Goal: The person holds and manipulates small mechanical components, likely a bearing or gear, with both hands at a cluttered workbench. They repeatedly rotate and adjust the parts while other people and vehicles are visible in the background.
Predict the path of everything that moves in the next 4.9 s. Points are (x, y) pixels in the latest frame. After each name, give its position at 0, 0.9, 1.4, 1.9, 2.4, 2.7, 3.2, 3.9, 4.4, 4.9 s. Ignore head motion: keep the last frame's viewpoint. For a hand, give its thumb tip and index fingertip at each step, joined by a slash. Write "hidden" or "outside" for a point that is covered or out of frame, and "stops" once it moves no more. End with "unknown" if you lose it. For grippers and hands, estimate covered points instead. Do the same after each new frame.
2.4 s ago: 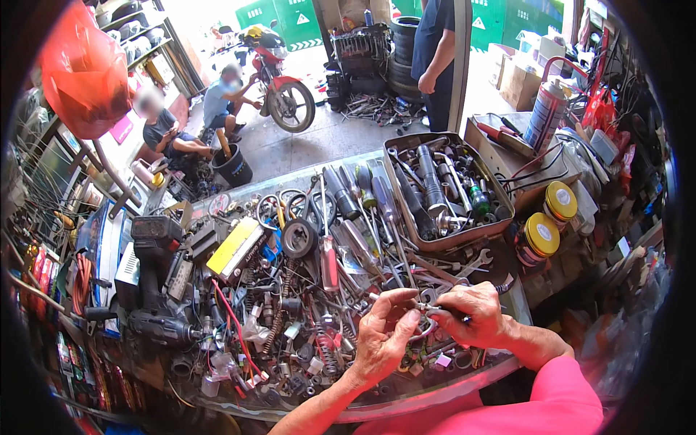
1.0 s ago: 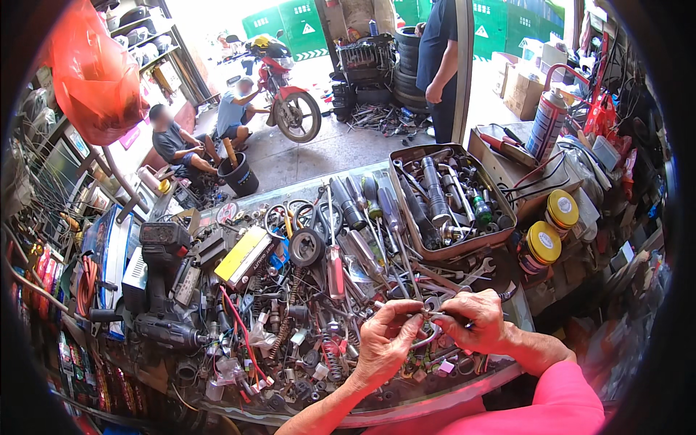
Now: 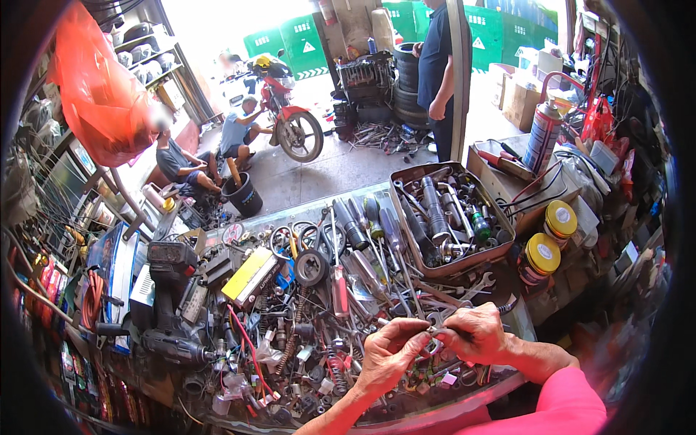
left hand: (425, 335)/(426, 323) (423, 334)/(424, 325) (420, 331)/(420, 323) (422, 335)/(428, 331) (424, 335)/(424, 323) (420, 332)/(424, 337) (424, 333)/(418, 312) (426, 340)/(422, 326) (433, 342)/(422, 316) (426, 335)/(422, 323)
right hand: (437, 339)/(443, 327) (437, 335)/(441, 323) (436, 334)/(438, 318) (438, 337)/(442, 326) (439, 334)/(443, 324) (439, 341)/(443, 329) (443, 324)/(445, 318) (440, 330)/(441, 322) (442, 328)/(443, 320) (435, 331)/(436, 319)

